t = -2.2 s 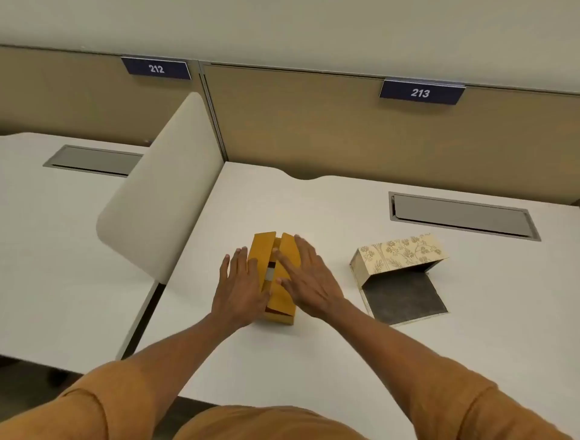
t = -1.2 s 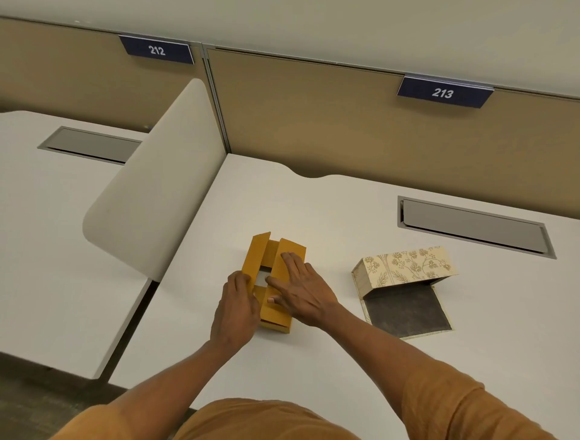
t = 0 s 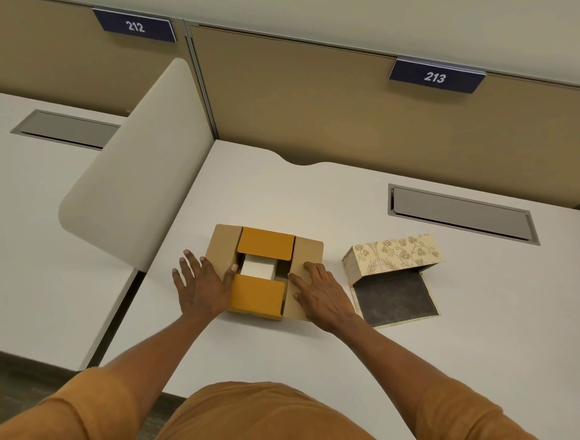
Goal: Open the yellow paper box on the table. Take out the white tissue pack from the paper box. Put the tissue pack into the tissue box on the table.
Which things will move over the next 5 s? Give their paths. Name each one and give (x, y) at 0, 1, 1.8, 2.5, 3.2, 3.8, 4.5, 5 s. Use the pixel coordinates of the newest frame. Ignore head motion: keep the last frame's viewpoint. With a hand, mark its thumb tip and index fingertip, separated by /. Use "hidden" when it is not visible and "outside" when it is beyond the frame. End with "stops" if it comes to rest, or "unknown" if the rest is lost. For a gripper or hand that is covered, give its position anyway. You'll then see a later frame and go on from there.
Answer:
white tissue pack: (259, 269) (259, 269) (259, 269) (253, 268) (253, 269) (250, 264) (267, 273) (312, 296)
left hand: (232, 265)/(199, 258) (251, 307)/(212, 274) (257, 321)/(217, 274) (255, 321)/(215, 272) (256, 320)/(217, 272) (261, 320)/(221, 273) (240, 273)/(226, 266) (323, 312)/(303, 277)
right hand: (296, 293)/(295, 275) (286, 238)/(290, 213) (279, 236)/(287, 229) (247, 271)/(277, 259) (242, 268)/(265, 276) (240, 265)/(266, 266) (263, 270)/(283, 262) (309, 285)/(320, 279)

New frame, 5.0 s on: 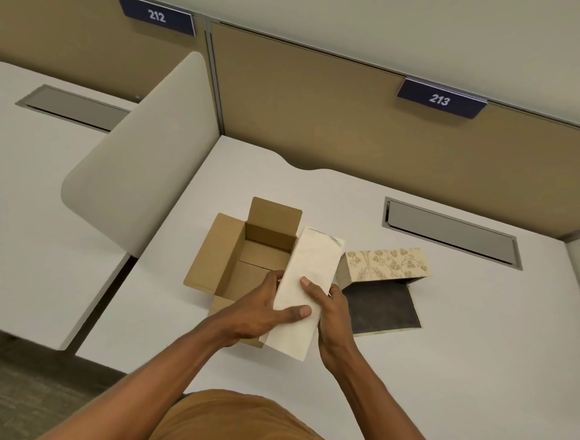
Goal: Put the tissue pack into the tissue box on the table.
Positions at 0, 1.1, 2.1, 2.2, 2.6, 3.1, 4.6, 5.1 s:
white tissue pack: (303, 292) (323, 316) (357, 306) (365, 309) (405, 314) (398, 317) (387, 302) (385, 302)
left hand: (312, 309)/(294, 276) (319, 326)/(321, 293) (358, 308)/(332, 271) (359, 302)/(334, 276) (357, 340)/(350, 329) (371, 288)/(365, 283) (366, 289)/(374, 259) (366, 293)/(373, 263)
right hand: (300, 283)/(311, 279) (348, 264)/(353, 267) (365, 291)/(357, 289) (372, 291)/(365, 291) (416, 300)/(408, 301) (408, 309)/(403, 317) (396, 295)/(394, 304) (393, 291)/(391, 299)

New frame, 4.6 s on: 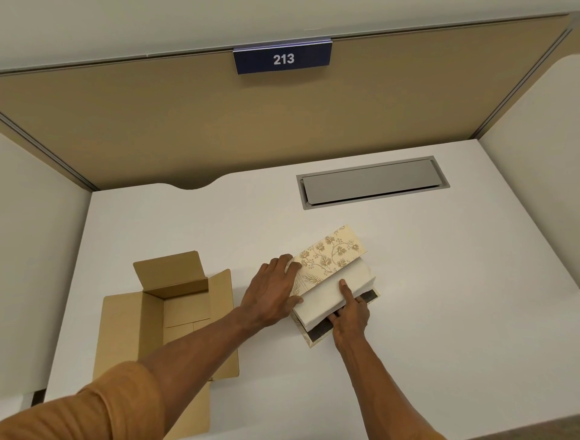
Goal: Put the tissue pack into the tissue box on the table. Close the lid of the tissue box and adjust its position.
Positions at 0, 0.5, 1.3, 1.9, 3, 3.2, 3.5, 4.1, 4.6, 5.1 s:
white tissue pack: (333, 294) (331, 294) (333, 291) (334, 289) (328, 295) (322, 287) (321, 272) (314, 231) (311, 213) (311, 213)
cream floral tissue box: (326, 268) (328, 267) (330, 277) (337, 292) (327, 298) (321, 290) (320, 275) (313, 230) (310, 211) (309, 212)
left hand: (301, 298)/(297, 262) (302, 303)/(298, 267) (295, 349)/(303, 300) (291, 372)/(307, 329) (269, 359)/(291, 325) (272, 334)/(292, 311) (270, 316)/(286, 290) (276, 255)/(286, 233) (276, 233)/(284, 211) (285, 245)/(282, 219)
right hand: (338, 284)/(342, 290) (334, 280)/(339, 285) (335, 306)/(347, 298) (349, 330)/(349, 317) (355, 324)/(369, 294) (352, 324)/(358, 292) (344, 311)/(357, 277) (333, 263)/(350, 229) (335, 249)/(347, 211) (338, 251)/(349, 211)

